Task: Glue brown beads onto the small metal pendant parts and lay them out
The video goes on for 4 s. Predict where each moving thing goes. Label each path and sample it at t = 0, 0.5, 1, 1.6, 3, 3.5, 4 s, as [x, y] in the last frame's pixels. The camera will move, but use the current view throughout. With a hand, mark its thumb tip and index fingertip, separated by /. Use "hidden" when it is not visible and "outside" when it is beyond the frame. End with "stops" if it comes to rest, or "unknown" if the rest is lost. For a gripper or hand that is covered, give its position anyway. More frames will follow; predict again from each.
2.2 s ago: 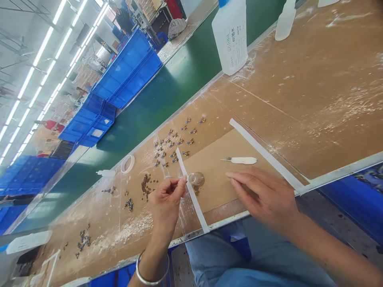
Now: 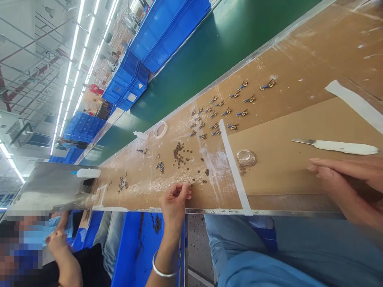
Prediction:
small metal pendant: [189, 187] [191, 184] [193, 182] [226, 218] [257, 112] [259, 108] [259, 108]
left hand: [190, 181]/[189, 187] [191, 181]/[191, 187] [193, 179]/[192, 188] [217, 209]/[218, 228] [267, 99]/[251, 117] [188, 166]/[192, 167] [190, 181]/[195, 180]

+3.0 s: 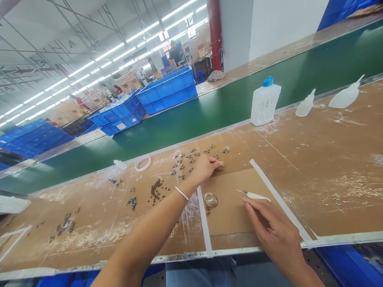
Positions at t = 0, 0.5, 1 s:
left hand: [226, 162]/[217, 171] [167, 204]/[171, 205] [165, 221]/[170, 220]
right hand: [249, 206]/[243, 202] [249, 211]/[245, 204] [246, 214]/[243, 207]

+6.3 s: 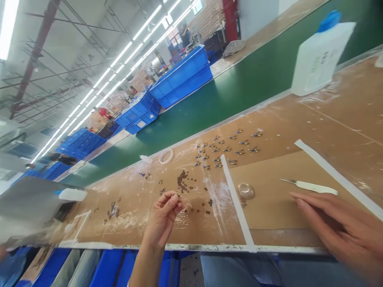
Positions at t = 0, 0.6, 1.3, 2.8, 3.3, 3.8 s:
small metal pendant: [179, 197] [221, 191] [241, 182] [187, 211] [188, 209] [186, 207]
left hand: [176, 196]/[175, 194] [223, 188]/[218, 191] [242, 181]/[239, 186] [188, 204]/[186, 212] [188, 204]/[186, 212] [187, 201]/[185, 208]

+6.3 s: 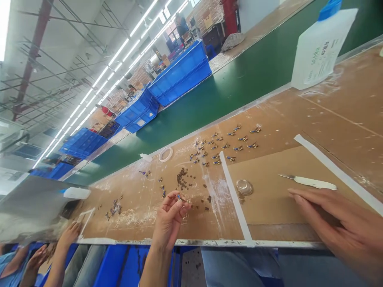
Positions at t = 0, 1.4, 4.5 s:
small metal pendant: [180, 198] [217, 184] [191, 204]
left hand: [181, 200]/[178, 192] [222, 190]/[219, 185] [194, 205]/[191, 207]

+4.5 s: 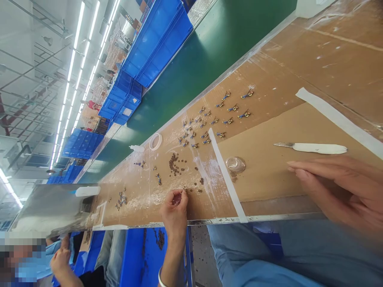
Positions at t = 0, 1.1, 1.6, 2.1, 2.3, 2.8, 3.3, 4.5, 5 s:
small metal pendant: [184, 189] [233, 129] stops
small metal pendant: hidden hidden hidden hidden [169, 169] [211, 165] [215, 163] [201, 168] [187, 191]
left hand: [186, 190]/[184, 193] [211, 125]/[213, 128] [154, 178]/[156, 181] [156, 176]/[158, 177] [168, 171]/[169, 169] [213, 169]/[209, 163] [217, 168]/[212, 163] [201, 174]/[198, 172] [185, 194]/[184, 192]
right hand: [297, 187]/[290, 171] [308, 175]/[295, 165] unknown

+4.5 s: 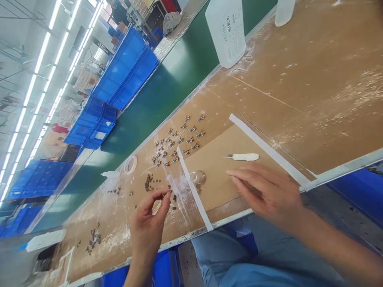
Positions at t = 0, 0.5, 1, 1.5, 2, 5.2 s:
small metal pendant: [169, 189] [164, 214] [165, 212] [166, 211] [160, 199] hidden
left hand: [169, 195]/[168, 193] [161, 217]/[161, 215] [162, 215]/[164, 214] [163, 215]/[166, 215] [157, 202]/[157, 200] [134, 213]/[134, 215]

